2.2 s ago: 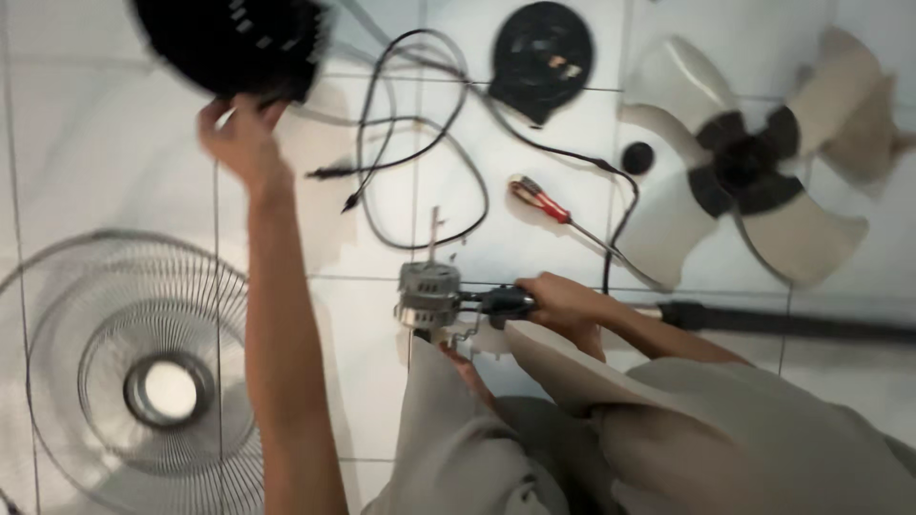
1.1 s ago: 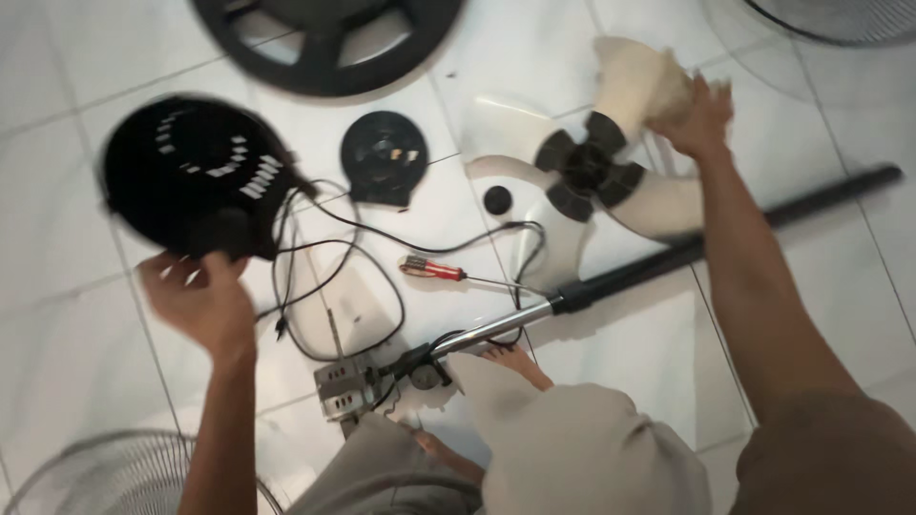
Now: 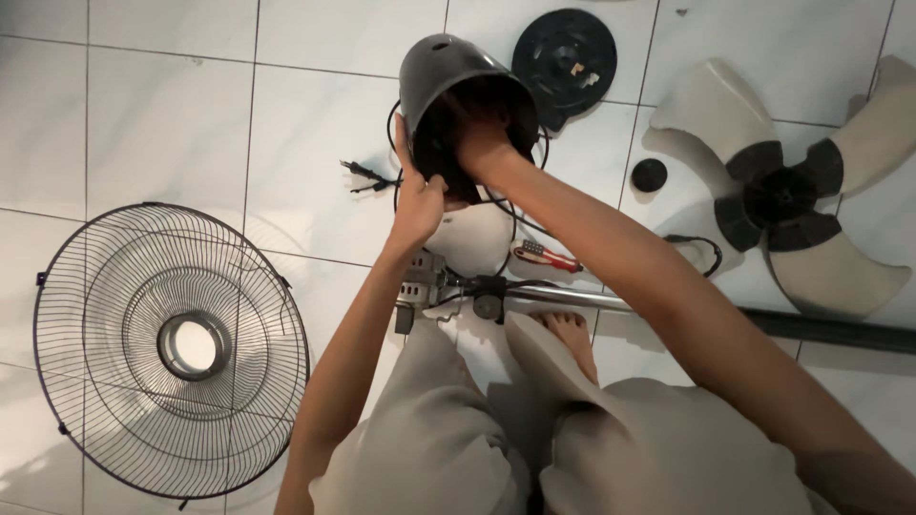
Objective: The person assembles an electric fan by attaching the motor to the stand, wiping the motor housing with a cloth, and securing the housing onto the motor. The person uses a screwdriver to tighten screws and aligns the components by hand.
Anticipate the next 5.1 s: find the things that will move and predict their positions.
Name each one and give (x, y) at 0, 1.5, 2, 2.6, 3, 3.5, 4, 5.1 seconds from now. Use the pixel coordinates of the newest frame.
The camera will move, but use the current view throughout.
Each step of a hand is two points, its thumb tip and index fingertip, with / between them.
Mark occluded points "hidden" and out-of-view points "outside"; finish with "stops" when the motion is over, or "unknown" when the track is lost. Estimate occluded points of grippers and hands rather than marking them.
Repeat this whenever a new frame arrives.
black plastic motor housing: (465, 107) (469, 97) (485, 117) (495, 115) (486, 98) (498, 106) (462, 90) (457, 116)
beige cleaning cloth: hidden (490, 139) (463, 129) (478, 130) (462, 173) (480, 169) (497, 165) (467, 94)
left hand: (436, 182)/(392, 116) (446, 141)/(412, 80) (429, 122)/(432, 79) (422, 119)/(433, 80) (427, 118)/(425, 73) (467, 135)/(471, 94) (493, 124)/(486, 86) (467, 55)/(480, 46)
right hand: (454, 143)/(439, 114) (522, 123)/(512, 111) (454, 139)/(449, 118) (485, 151)/(490, 120) (470, 185)/(450, 169) (448, 108)/(437, 97) (493, 157)/(481, 133) (478, 127)/(466, 124)

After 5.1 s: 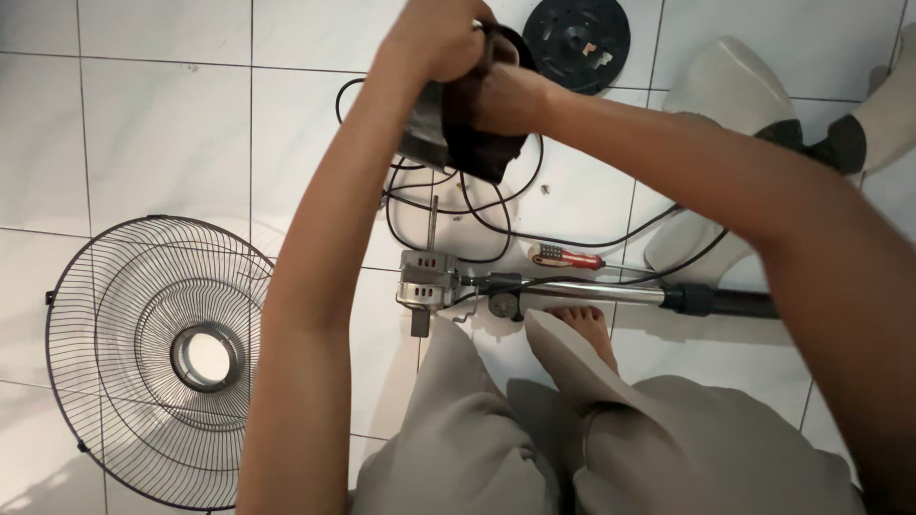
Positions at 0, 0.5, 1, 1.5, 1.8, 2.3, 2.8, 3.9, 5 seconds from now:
black plastic motor housing: (469, 103) (443, 87) (464, 91) (455, 90) (456, 97) (446, 99) (445, 101) (436, 99) (450, 112)
beige cleaning cloth: (479, 79) (531, 107) (522, 111) (513, 116) (524, 143) (524, 125) (495, 139) (516, 99) hidden
left hand: (479, 37)/(492, 26) (521, 72)/(526, 69) (518, 61)/(536, 57) (495, 65)/(520, 50) (499, 60)/(517, 51) (499, 60)/(515, 51) (501, 59)/(511, 54) (500, 51)/(507, 47) (518, 81)/(521, 66)
right hand: (491, 113)/(478, 110) (497, 131)/(480, 114) (499, 141)/(476, 135) (479, 149)/(462, 151) (526, 175)/(494, 169) (496, 149)/(482, 142) (539, 161)/(496, 149) (548, 141)/(510, 140) (468, 82)/(440, 74)

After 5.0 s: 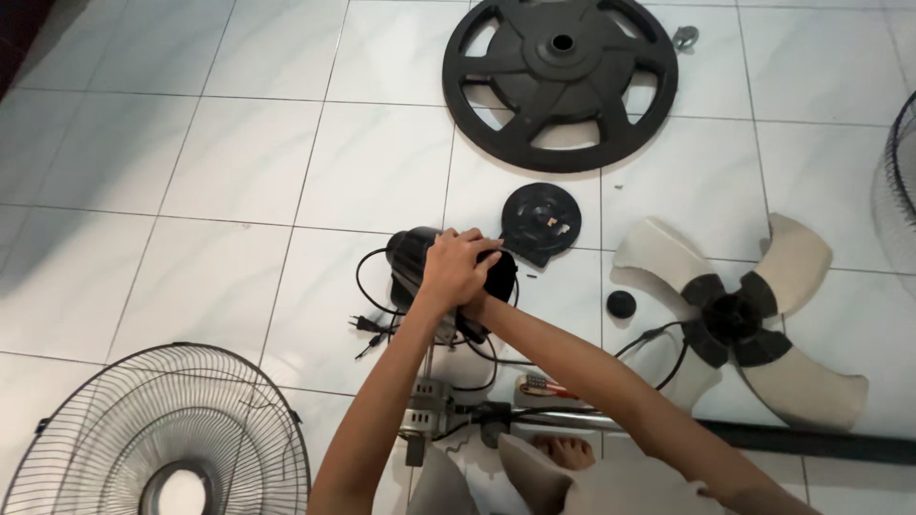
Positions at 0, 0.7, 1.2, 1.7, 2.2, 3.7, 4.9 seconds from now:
black plastic motor housing: (447, 275) (444, 272) (432, 270) (434, 262) (438, 266) (424, 233) (402, 274)
beige cleaning cloth: hidden hidden (477, 314) (484, 298) (503, 303) (396, 224) (398, 241)
left hand: (496, 256)/(498, 246) (494, 253)/(496, 244) (494, 260)/(494, 251) (502, 265)/(499, 253) (511, 278)/(504, 260) (380, 198)/(386, 200) (377, 269)/(402, 260)
right hand: (457, 254)/(436, 248) (444, 285)/(431, 272) (486, 282)/(468, 277) (496, 266)/(487, 253) (522, 288)/(509, 277) (400, 232)/(390, 213) (418, 266)/(409, 251)

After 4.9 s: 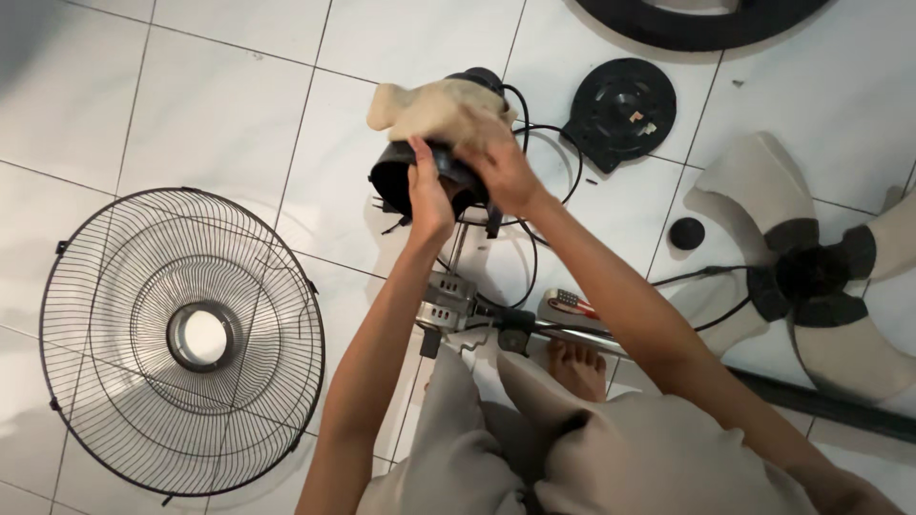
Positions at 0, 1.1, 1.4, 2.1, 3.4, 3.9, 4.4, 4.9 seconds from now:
black plastic motor housing: (437, 154) (425, 139) (437, 131) (463, 136) (471, 148) (461, 152) (467, 147) (454, 152)
beige cleaning cloth: (441, 112) (441, 199) (540, 97) (472, 151) (486, 162) (568, 63) (513, 162) (532, 122)
left hand: (408, 144)/(438, 137) (359, 145)/(376, 139) (406, 135)/(419, 140) (457, 223)/(456, 220) (453, 200)/(446, 187) (428, 180)/(430, 180) (409, 168)/(422, 164) (380, 118)/(396, 137)
right hand: (460, 149)/(451, 127) (473, 254)/(459, 240) (557, 113)/(549, 95) (429, 190)/(396, 178) (428, 179)/(412, 167) (584, 42)/(578, 34) (474, 224)/(453, 200) (530, 140)/(528, 126)

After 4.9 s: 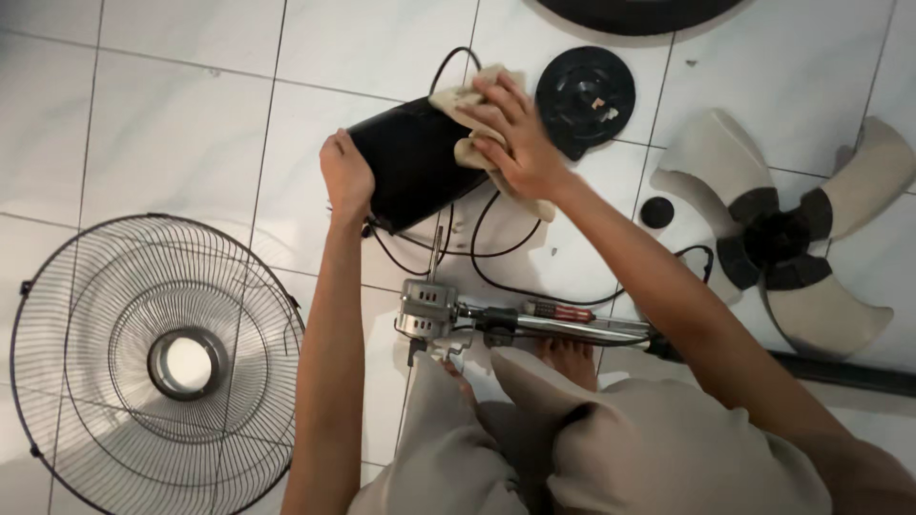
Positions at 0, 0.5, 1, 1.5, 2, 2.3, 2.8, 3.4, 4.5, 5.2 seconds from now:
black plastic motor housing: (418, 160) (415, 163) (415, 169) (409, 150) (390, 129) (417, 144) (435, 157) (459, 162) (455, 143) (489, 181)
beige cleaning cloth: (490, 126) (494, 144) (501, 110) (487, 113) (557, 54) (450, 139) (502, 72) (450, 73) (525, 46) (572, 124)
left hand: (340, 131)/(359, 149) (334, 138)/(352, 160) (334, 147)/(350, 160) (328, 142)/(342, 150) (398, 181)/(386, 181) (436, 220)/(425, 196) (444, 241)/(443, 209) (435, 234)/(449, 206) (419, 165)/(390, 107) (462, 221)/(424, 153)
right hand: (489, 143)/(486, 130) (501, 62)/(497, 85) (505, 89)/(490, 90) (510, 83)/(489, 95) (607, 40)/(580, 16) (426, 157)/(410, 130) (508, 80)/(501, 66) (463, 48)/(481, 64) (549, 46)/(557, 37) (512, 202)/(502, 204)

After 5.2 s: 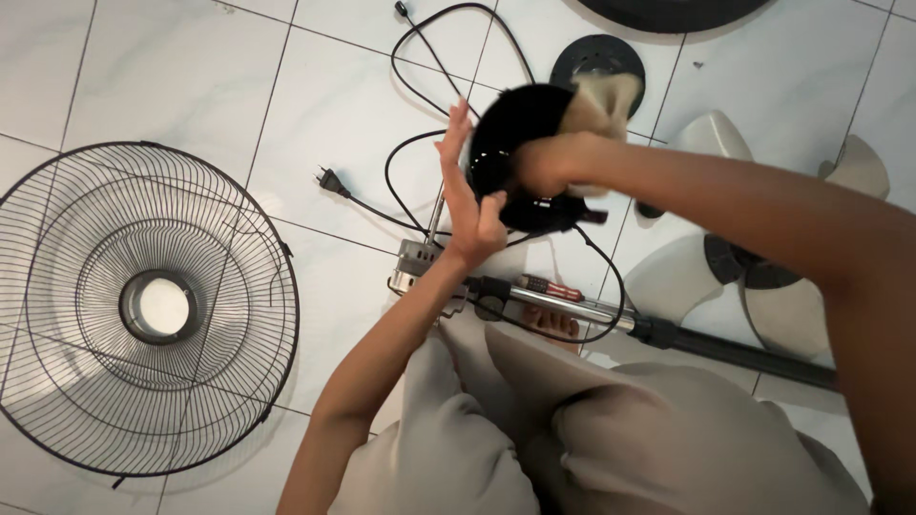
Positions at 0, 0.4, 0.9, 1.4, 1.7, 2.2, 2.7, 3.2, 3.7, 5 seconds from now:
black plastic motor housing: (530, 157) (535, 145) (518, 138) (523, 132) (516, 137) (522, 177) (515, 160) (519, 156) (507, 159) (390, 131)
beige cleaning cloth: (598, 114) (556, 159) (515, 144) (475, 141) (486, 180) (496, 175) (494, 189) (493, 203) (491, 217) (521, 85)
left hand: (494, 196)/(469, 119) (478, 180)/(453, 118) (463, 158)/(451, 102) (460, 157)/(452, 92) (457, 166)/(435, 95) (480, 163)/(481, 108) (467, 145)/(482, 102) (471, 156)/(500, 98) (455, 143)/(490, 101) (360, 166)/(373, 149)
right hand: (528, 187)/(515, 188) (477, 130)/(463, 139) (518, 131)/(506, 139) (486, 162)/(471, 163) (507, 177)/(482, 181) (516, 187)/(501, 163) (471, 188)/(470, 167) (506, 176)/(501, 150) (502, 225)/(482, 216) (518, 119)/(528, 68)

